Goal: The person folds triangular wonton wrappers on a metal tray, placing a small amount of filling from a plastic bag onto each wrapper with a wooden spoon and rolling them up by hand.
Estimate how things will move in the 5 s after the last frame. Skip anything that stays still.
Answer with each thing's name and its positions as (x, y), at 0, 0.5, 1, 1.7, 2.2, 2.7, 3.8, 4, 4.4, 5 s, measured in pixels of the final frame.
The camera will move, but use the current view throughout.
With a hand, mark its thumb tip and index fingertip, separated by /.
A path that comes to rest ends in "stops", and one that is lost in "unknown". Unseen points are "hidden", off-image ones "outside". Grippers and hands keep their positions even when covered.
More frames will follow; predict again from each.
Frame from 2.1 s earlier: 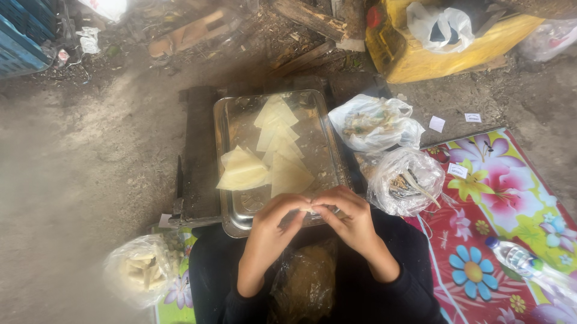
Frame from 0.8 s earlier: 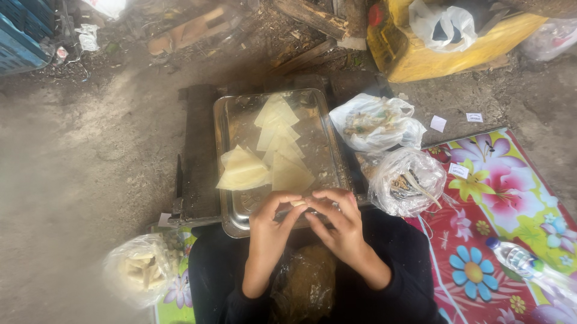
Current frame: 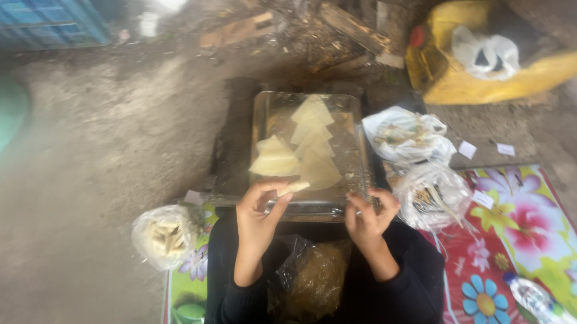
triangular wonton wrapper: (320, 173) (320, 173) (320, 173) (317, 169) (321, 181) (321, 185) (316, 187) stops
pale wooden spoon: (439, 200) hidden hidden (436, 199) (444, 199) (438, 193) (357, 188) (333, 189) (325, 192) (427, 190)
left hand: (289, 196)/(284, 185) (138, 237)/(130, 237) (206, 212)/(200, 201) (311, 190)/(310, 185) (312, 199)/(309, 194) (306, 206)/(306, 196) (300, 199)/(302, 191) (299, 201)/(300, 190) (301, 202)/(301, 184) (307, 204)/(309, 192)
right hand: (353, 198)/(349, 196) (380, 171)/(374, 173) (455, 196)/(454, 192) (445, 207)/(457, 209) (468, 208)/(470, 203) (455, 198)/(455, 195) (381, 192)/(376, 187) (356, 191)/(352, 185) (350, 202)/(341, 193) (448, 200)/(453, 194)

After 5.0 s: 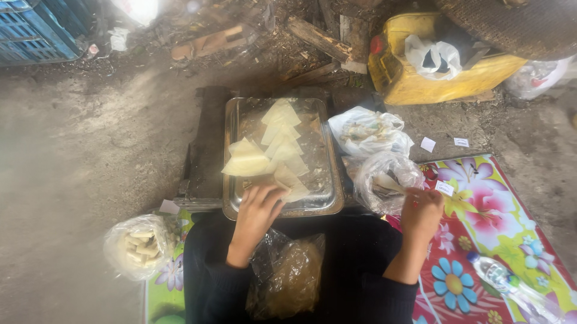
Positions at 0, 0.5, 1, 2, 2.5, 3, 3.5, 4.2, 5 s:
triangular wonton wrapper: (290, 185) (290, 185) (287, 182) (286, 172) (287, 169) (287, 169) (286, 169) stops
left hand: (283, 203)/(285, 191) (285, 204)/(285, 194) (283, 202)/(283, 193) (283, 180)/(283, 178) (281, 186)/(282, 181) (284, 185)/(281, 181) (278, 185)/(283, 179) (281, 182)/(281, 174) (281, 180)/(281, 168)
right hand: (412, 193)/(415, 187) (307, 206)/(307, 196) (290, 205)/(290, 190) (289, 178)/(291, 177) (293, 181)/(291, 179) (297, 184)/(292, 178) (292, 182)/(290, 176) (290, 178)/(289, 173) (294, 172)/(288, 168)

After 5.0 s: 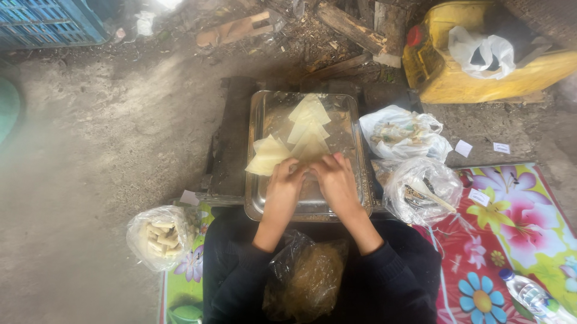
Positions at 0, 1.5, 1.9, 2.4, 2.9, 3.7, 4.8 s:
pale wooden spoon: (429, 194) hidden hidden (430, 189) (446, 187) (447, 183) (444, 191)
left hand: (304, 179)/(305, 167) (158, 212)/(138, 217) (211, 189)/(201, 180) (308, 183)/(307, 172) (313, 185)/(314, 174) (378, 170)/(383, 164) (310, 179)/(312, 169)
right hand: (318, 172)/(312, 167) (430, 160)/(427, 154) (456, 199)/(455, 191) (437, 199)/(443, 196) (460, 194)/(462, 193) (463, 190)/(463, 189) (465, 199)/(462, 195)

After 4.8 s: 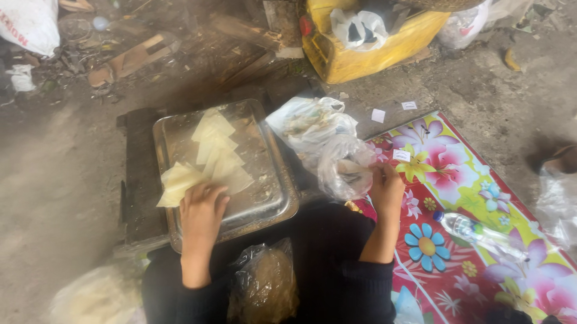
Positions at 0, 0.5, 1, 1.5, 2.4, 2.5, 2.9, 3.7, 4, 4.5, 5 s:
triangular wonton wrapper: (234, 178) (237, 177) (226, 174) (231, 200) (231, 200) (230, 201) (230, 199) (233, 194) (228, 194) (228, 182) (227, 183)
pale wooden spoon: (355, 168) (356, 169) (359, 170) (254, 194) (243, 191) (256, 185) (355, 170) (346, 168) stops
left hand: (225, 197)/(224, 186) (222, 189)/(221, 188) (217, 181)/(217, 178) (220, 227)/(219, 221) (210, 219)/(207, 211) (215, 217)/(213, 209) (222, 222)/(225, 210) (227, 223)/(224, 212) (226, 219)/(224, 211) (222, 198)/(219, 193) (218, 196)/(217, 193)
right hand: (376, 169)/(373, 166) (378, 170)/(374, 166) (389, 172)/(383, 171) (277, 184)/(275, 184) (267, 190)/(264, 189) (281, 181)/(277, 182) (380, 169)/(378, 167) (249, 214)/(250, 203) (230, 224)/(229, 206) (230, 195)/(230, 190) (228, 191)/(232, 189)

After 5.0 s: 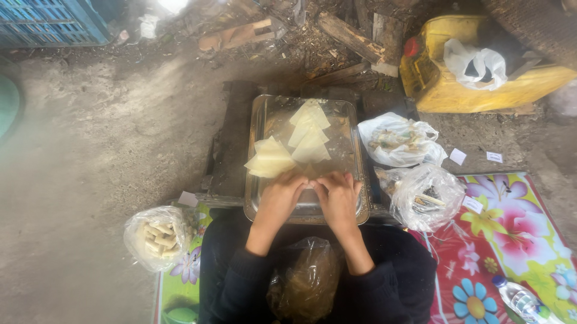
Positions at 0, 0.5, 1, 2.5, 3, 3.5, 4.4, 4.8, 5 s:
triangular wonton wrapper: (311, 176) (308, 174) (306, 173) (306, 170) (305, 171) (305, 169) (314, 163) (330, 179) (340, 198)
left hand: (305, 185)/(304, 182) (304, 185)/(302, 181) (305, 184)/(301, 182) (302, 181)/(301, 178) (302, 182)/(301, 172) (303, 183)/(302, 170) (303, 173)/(303, 165) (317, 184)/(320, 175) (319, 205)/(327, 198)
right hand: (312, 184)/(316, 183) (309, 185)/(309, 179) (319, 186)/(312, 178) (314, 179)/(309, 173) (309, 177)/(310, 168) (309, 172)/(308, 169) (347, 172)/(353, 152) (336, 196)/(337, 181) (337, 207)/(330, 200)

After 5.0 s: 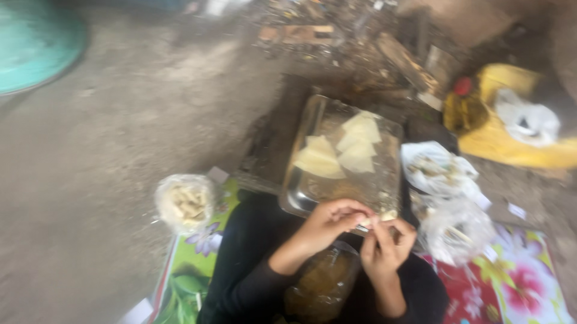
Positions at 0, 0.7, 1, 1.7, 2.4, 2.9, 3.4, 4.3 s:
triangular wonton wrapper: (380, 218) (361, 218) hidden hidden hidden hidden hidden hidden
pale wooden spoon: (459, 235) (459, 235) hidden hidden hidden (485, 253) (498, 247) (504, 242)
left hand: (361, 219)/(368, 215) (343, 214)/(351, 210) (202, 193)/(198, 189) (321, 181)/(317, 171) (357, 174)/(350, 161) (363, 175)/(363, 165) (347, 174)/(343, 169) (432, 223)/(443, 202)
right hand: (374, 226)/(374, 217) (370, 231)/(366, 219) (435, 218)/(429, 207) (480, 257)/(495, 252) (477, 255)/(487, 245) (481, 254)/(489, 252) (518, 261)/(521, 256) (512, 258)/(512, 247)

